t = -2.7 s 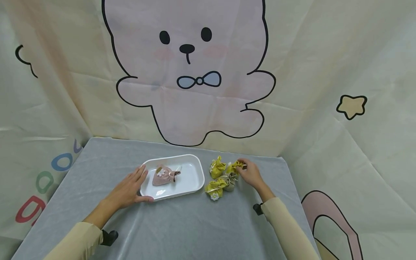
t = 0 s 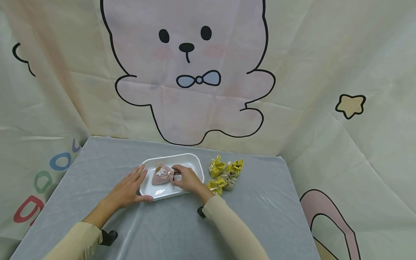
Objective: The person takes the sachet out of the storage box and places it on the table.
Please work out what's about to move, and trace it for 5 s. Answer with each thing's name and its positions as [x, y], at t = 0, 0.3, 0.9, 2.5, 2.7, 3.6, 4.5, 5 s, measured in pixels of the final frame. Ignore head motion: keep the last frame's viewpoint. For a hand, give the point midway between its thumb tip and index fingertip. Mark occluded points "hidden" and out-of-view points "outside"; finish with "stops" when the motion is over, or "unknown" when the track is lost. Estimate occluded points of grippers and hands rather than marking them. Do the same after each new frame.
pink drawstring sachet: [163, 175] [163, 175] [162, 175] [177, 172] [182, 169] [205, 164] [235, 170] [243, 175]
right hand: [173, 177] [172, 176] [171, 174] [185, 164] [189, 162] [215, 154] [250, 161] [258, 166]

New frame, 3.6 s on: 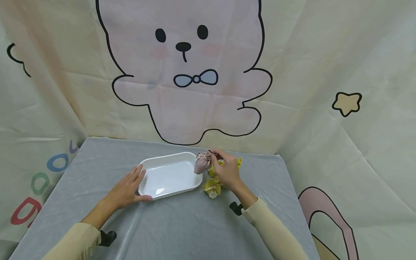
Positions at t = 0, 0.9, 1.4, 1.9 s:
pink drawstring sachet: [203, 163] [234, 169] [241, 174] hidden
right hand: [213, 153] [247, 159] [256, 165] unknown

